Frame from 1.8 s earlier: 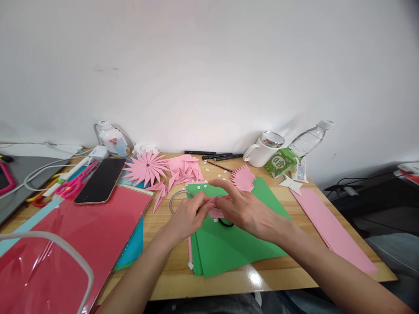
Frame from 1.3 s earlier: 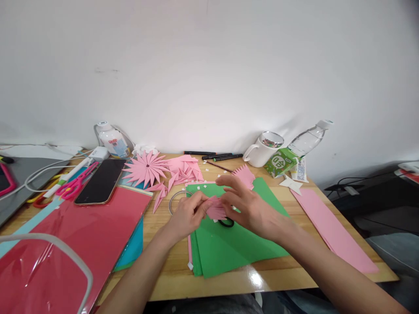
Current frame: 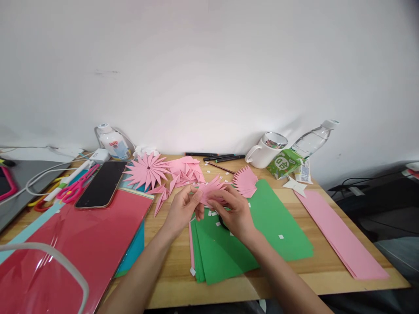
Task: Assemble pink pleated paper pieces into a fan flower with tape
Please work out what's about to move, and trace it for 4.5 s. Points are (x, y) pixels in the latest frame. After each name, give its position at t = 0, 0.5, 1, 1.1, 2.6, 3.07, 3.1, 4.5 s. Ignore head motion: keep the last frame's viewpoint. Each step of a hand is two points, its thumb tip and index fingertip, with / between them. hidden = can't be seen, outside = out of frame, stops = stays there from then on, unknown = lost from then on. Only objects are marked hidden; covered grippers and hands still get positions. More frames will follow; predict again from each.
pink pleated paper fan: (211, 190) (215, 194) (215, 195) (214, 195) (184, 178) (178, 176) (178, 176) (174, 175)
black-handled scissors: (221, 221) (221, 221) (221, 221) (221, 221) (221, 221) (221, 221) (221, 221) (204, 219)
roll of white tape: (179, 205) (179, 205) (179, 205) (179, 205) (189, 199) (186, 201) stops
left hand: (205, 190)/(201, 199) (209, 194)/(203, 202) (211, 195)/(205, 200) (209, 193)/(203, 199) (178, 185)/(176, 192) (171, 184)/(170, 190) (170, 184)/(169, 190) (167, 183)/(167, 193)
right hand: (210, 200)/(207, 199) (211, 198)/(219, 183) (206, 197)/(211, 194) (205, 198)/(210, 196) (201, 202)/(200, 196) (223, 204)/(217, 196) (224, 204)/(219, 195) (193, 221)/(197, 213)

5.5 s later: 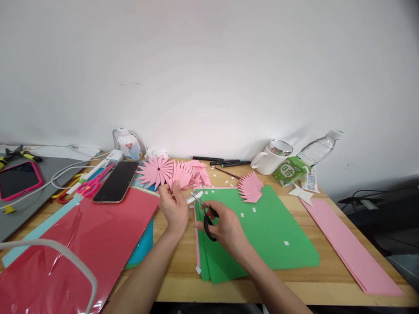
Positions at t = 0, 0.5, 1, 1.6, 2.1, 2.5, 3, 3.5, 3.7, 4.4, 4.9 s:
pink pleated paper fan: (181, 174) (183, 175) (185, 176) (181, 175) (184, 175) (184, 175) (192, 178) (201, 181) (201, 181) (203, 182) (208, 186)
black-handled scissors: (208, 217) (209, 216) (228, 205) (209, 217) (205, 216) (206, 216) (233, 213) (235, 216) stops
left hand: (175, 182)/(175, 192) (177, 183)/(176, 192) (179, 183)/(178, 190) (176, 183)/(175, 191) (178, 184)/(177, 191) (178, 184)/(178, 191) (186, 184)/(184, 187) (199, 182)/(194, 190) (201, 182)/(195, 191) (204, 184)/(197, 191) (208, 188)/(208, 193)
right hand: (199, 220)/(202, 212) (202, 217)/(205, 216) (219, 204)/(222, 204) (202, 222)/(205, 210) (200, 221)/(202, 212) (201, 220)/(203, 215) (237, 216)/(229, 204) (228, 206)/(224, 205) (225, 208)/(222, 204) (225, 205)/(226, 210) (214, 191)/(212, 172)

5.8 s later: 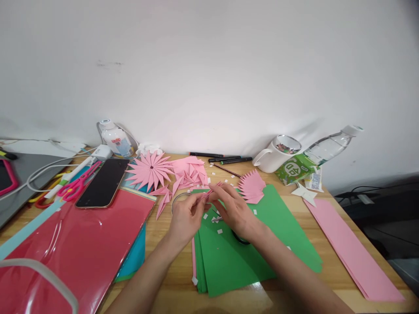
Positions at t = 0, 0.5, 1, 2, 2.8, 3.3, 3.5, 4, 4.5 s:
pink pleated paper fan: (208, 197) (210, 192) (210, 190) (211, 191) (216, 194) (217, 196) (216, 197) (215, 200) (215, 200)
left hand: (207, 199)/(211, 198) (202, 201)/(207, 197) (202, 200)/(207, 196) (203, 202)/(207, 196) (210, 204)/(213, 206) (210, 204)/(214, 203) (209, 205)/(213, 202) (207, 207)/(212, 204) (208, 207)/(212, 207)
right hand: (215, 203)/(210, 185) (216, 200)/(214, 198) (211, 194)/(208, 199) (212, 195)/(209, 200) (219, 201)/(215, 205) (219, 200)/(217, 201) (216, 200)/(215, 204) (213, 202)/(211, 207) (214, 202)/(212, 208)

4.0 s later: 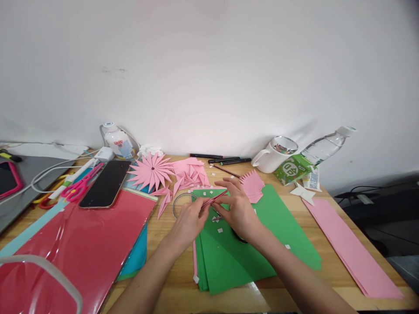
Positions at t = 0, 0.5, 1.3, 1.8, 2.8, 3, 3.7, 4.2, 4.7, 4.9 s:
left hand: (208, 206)/(212, 203) (208, 206)/(212, 207) (210, 207)/(212, 210) (209, 206)/(211, 210) (211, 204)/(211, 208) (210, 202)/(210, 206) (219, 206)/(218, 213) (214, 201)/(216, 206) stops
right hand: (214, 201)/(212, 206) (215, 201)/(213, 207) (216, 203)/(212, 207) (217, 203)/(213, 210) (227, 200)/(223, 202) (229, 215)/(230, 217) (219, 203)/(217, 195) (216, 200)/(220, 183) (215, 200)/(216, 191) (214, 199)/(216, 192)

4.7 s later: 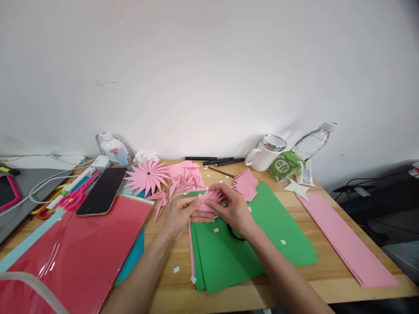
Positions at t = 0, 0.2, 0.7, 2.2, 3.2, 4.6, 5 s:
pink pleated paper fan: (210, 201) (210, 200) (211, 201) (208, 204) (210, 200) (201, 191) (203, 190)
left hand: (207, 200)/(208, 206) (206, 200)/(208, 206) (210, 204)/(208, 208) (209, 203)/(206, 208) (207, 202)/(211, 205) (196, 196)/(201, 197) (196, 196)/(201, 195)
right hand: (208, 200)/(209, 192) (208, 199)/(209, 193) (207, 199)/(213, 195) (210, 202)/(208, 201) (209, 203)/(207, 208) (216, 211)/(216, 215) (208, 200)/(208, 204)

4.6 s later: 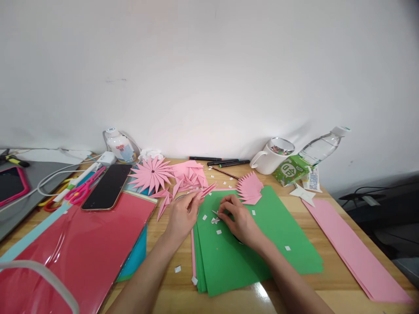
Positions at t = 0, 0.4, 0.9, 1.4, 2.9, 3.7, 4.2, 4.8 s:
pink pleated paper fan: (206, 191) (208, 191) (209, 189) (208, 189) (210, 191) (214, 196) (214, 193) (214, 198)
left hand: (200, 196)/(205, 198) (200, 196)/(205, 195) (199, 198)/(204, 196) (200, 197)/(204, 198) (200, 201)/(206, 194) (204, 206)/(212, 193) (205, 201)/(210, 199) (210, 203)/(214, 207)
right hand: (220, 212)/(219, 216) (213, 201)/(212, 205) (203, 195)/(204, 198) (205, 196)/(204, 199) (208, 198)/(206, 201) (208, 202)/(219, 202) (220, 196)/(224, 193) (213, 202)/(211, 204)

